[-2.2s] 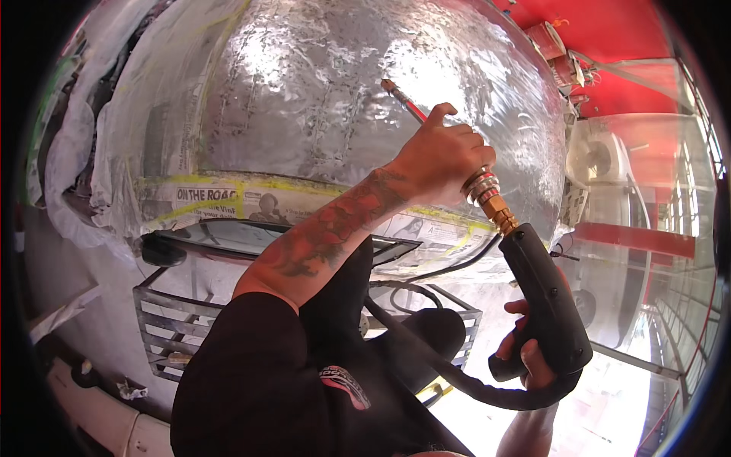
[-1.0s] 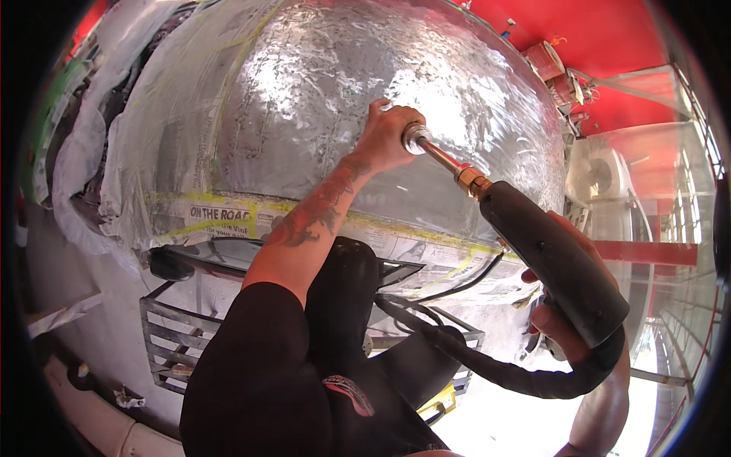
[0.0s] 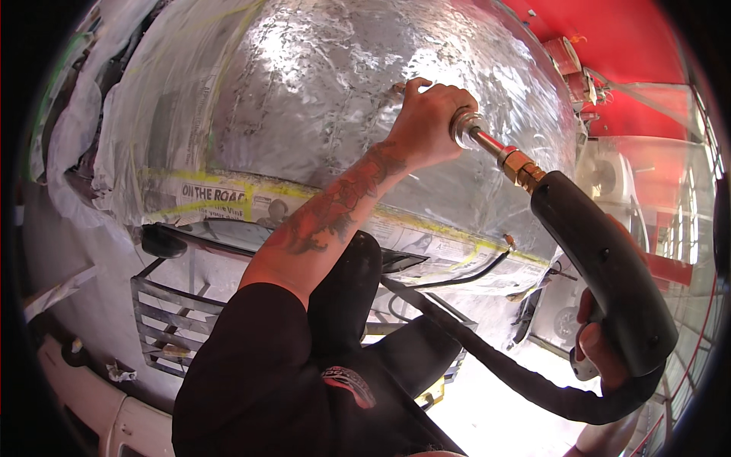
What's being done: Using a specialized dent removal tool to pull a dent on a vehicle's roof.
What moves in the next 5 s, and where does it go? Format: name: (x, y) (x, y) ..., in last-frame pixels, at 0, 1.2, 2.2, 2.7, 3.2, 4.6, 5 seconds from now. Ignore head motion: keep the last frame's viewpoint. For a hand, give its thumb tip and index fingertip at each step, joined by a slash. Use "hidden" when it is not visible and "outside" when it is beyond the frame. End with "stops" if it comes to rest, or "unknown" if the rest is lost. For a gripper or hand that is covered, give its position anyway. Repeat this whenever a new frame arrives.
slide-hammer dent puller gun with black grip: (548, 191) (566, 251) (578, 134) (554, 150) (452, 282) (433, 185) (433, 185)
left hand: (464, 138)/(471, 118) (509, 185)/(527, 173) (492, 120)/(500, 96) (471, 129)/(481, 111) (444, 220)/(454, 222) (364, 141)/(360, 97) (394, 80)/(386, 44)
right hand: (592, 316)/(606, 241) (567, 373)/(588, 305) (642, 234)/(626, 196) (613, 262)/(605, 218) (430, 353)/(428, 329) (426, 240)/(436, 215) (425, 240)/(434, 216)

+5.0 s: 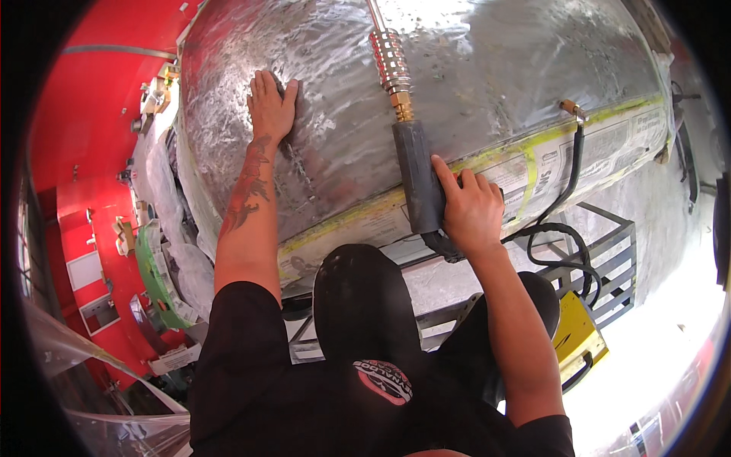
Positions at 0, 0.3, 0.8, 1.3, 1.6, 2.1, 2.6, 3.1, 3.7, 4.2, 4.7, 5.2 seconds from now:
slide-hammer dent puller gun with black grip: (408, 129) (408, 127) (415, 126) (418, 125) (426, 118) (442, 245) (393, 291) (161, 106) (156, 105) (145, 138) (315, 233) (319, 271)
left hand: (296, 84)/(264, 71) (310, 129)/(276, 108) (306, 152)/(274, 129) (311, 130)/(275, 114) (345, 166)/(308, 142) (401, 215)/(391, 166) (374, 217)/(363, 221) (284, 100)/(256, 97) (278, 98)/(249, 95) (268, 96)/(238, 91) (330, 151)/(305, 139) (324, 158)/(294, 153)
right hand: (455, 191)/(439, 160) (456, 189)/(438, 159) (461, 189)/(443, 158) (463, 189)/(442, 155) (473, 192)/(450, 153) (460, 318)/(470, 281) (428, 397)/(438, 344) unknown

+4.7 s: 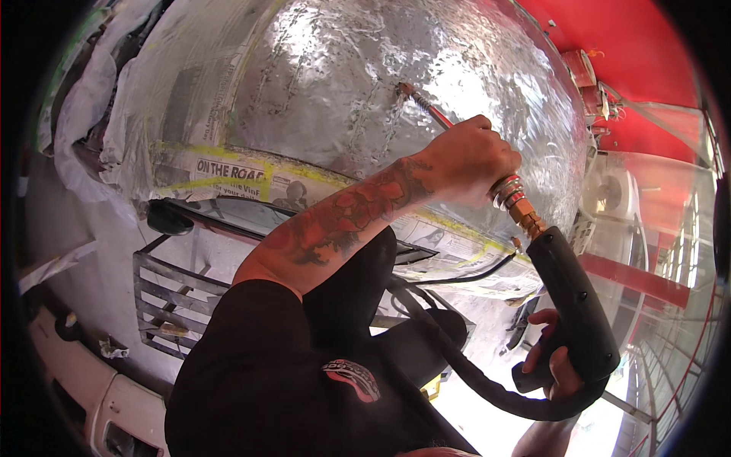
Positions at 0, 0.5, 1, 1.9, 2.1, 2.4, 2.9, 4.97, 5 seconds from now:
slide-hammer dent puller gun with black grip: (545, 242) (533, 253) (575, 209) (538, 257) (544, 242) (559, 187) (554, 206) (581, 206) (580, 206)
left hand: (491, 184)/(499, 172) (474, 177)/(487, 167) (496, 168)/(513, 151) (485, 195)/(497, 182) (481, 186)/(501, 169) (441, 121)/(448, 100) (441, 132)/(451, 111) (480, 147)/(492, 126) (479, 145)/(490, 124)
right hand: (563, 347)/(557, 315) (536, 368)/(572, 290) (607, 336)/(609, 275) (551, 367)/(580, 293) (552, 362)/(588, 285) (609, 334)/(630, 227) (587, 338)/(616, 241) (619, 325)/(632, 251) (618, 326)/(629, 252)

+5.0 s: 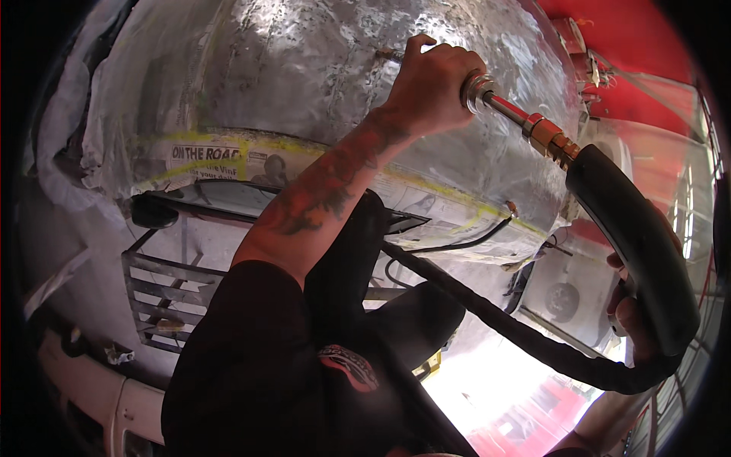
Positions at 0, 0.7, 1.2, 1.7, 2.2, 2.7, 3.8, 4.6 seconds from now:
slide-hammer dent puller gun with black grip: (583, 167) (584, 134) (571, 135) (577, 239) (566, 159) (581, 100) (470, 244) (444, 147)
left hand: (467, 103)/(478, 80) (445, 76)/(451, 52) (430, 75)/(437, 46) (517, 154)/(536, 143) (488, 121)/(507, 94) (479, 77)/(481, 57) (459, 179)/(467, 181) (353, 119)/(344, 76)
right hand: (627, 300)/(639, 221) (635, 296)/(649, 224) (638, 280)/(637, 220) (573, 360)/(602, 290) (607, 297)/(630, 203) (637, 285)/(642, 221) (430, 314)/(439, 296) (431, 202)/(446, 175)

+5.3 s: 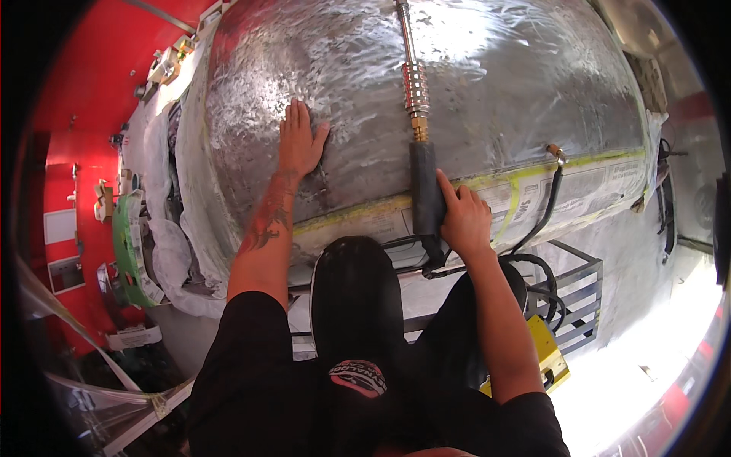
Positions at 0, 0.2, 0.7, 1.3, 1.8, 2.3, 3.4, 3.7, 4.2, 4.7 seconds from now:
slide-hammer dent puller gun with black grip: (421, 149) (417, 146) (411, 139) (408, 137) (403, 134) (411, 138) (436, 119) (432, 121) stops
left hand: (327, 124)/(299, 101) (325, 153)/(299, 129) (322, 338)/(325, 332) (296, 346)/(310, 331) (287, 338)/(298, 326) (347, 312)/(325, 284) (369, 301)/(350, 278) (366, 298)/(346, 277) (363, 299)/(344, 276) (312, 253)/(295, 234)
right hand: (453, 214)/(440, 173) (449, 212)/(437, 171) (443, 202)/(430, 164) (431, 198)/(425, 163) (422, 196)/(420, 170) (438, 199)/(430, 165) (455, 180)/(453, 143) (442, 181)/(450, 138) stops

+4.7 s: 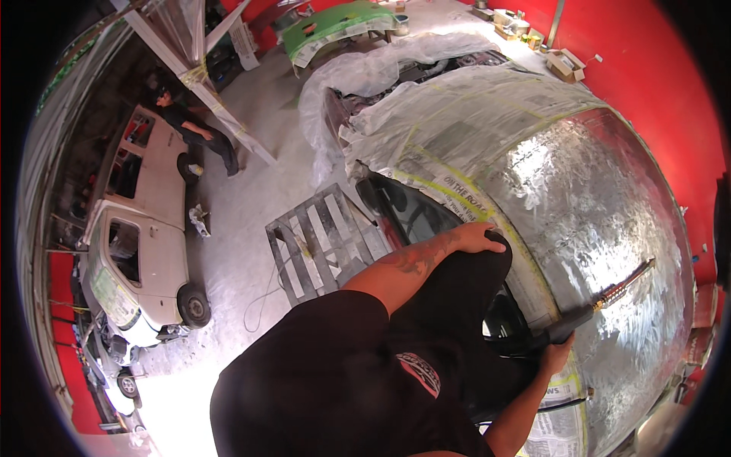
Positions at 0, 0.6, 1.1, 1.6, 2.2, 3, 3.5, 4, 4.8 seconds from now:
left hand: (499, 252)/(495, 229) (447, 239)/(453, 255) (414, 330)/(432, 291) (414, 330)/(439, 320) (412, 326)/(437, 318) (414, 328)/(439, 319) (423, 331)/(446, 323) (435, 329)/(456, 320) (510, 268)/(509, 239)
right hand: (552, 335)/(576, 330) (549, 346)/(570, 333) (548, 350)/(568, 333) (549, 349)/(568, 332) (549, 348)/(569, 332) (550, 349)/(569, 333) (549, 343)/(572, 333) stops

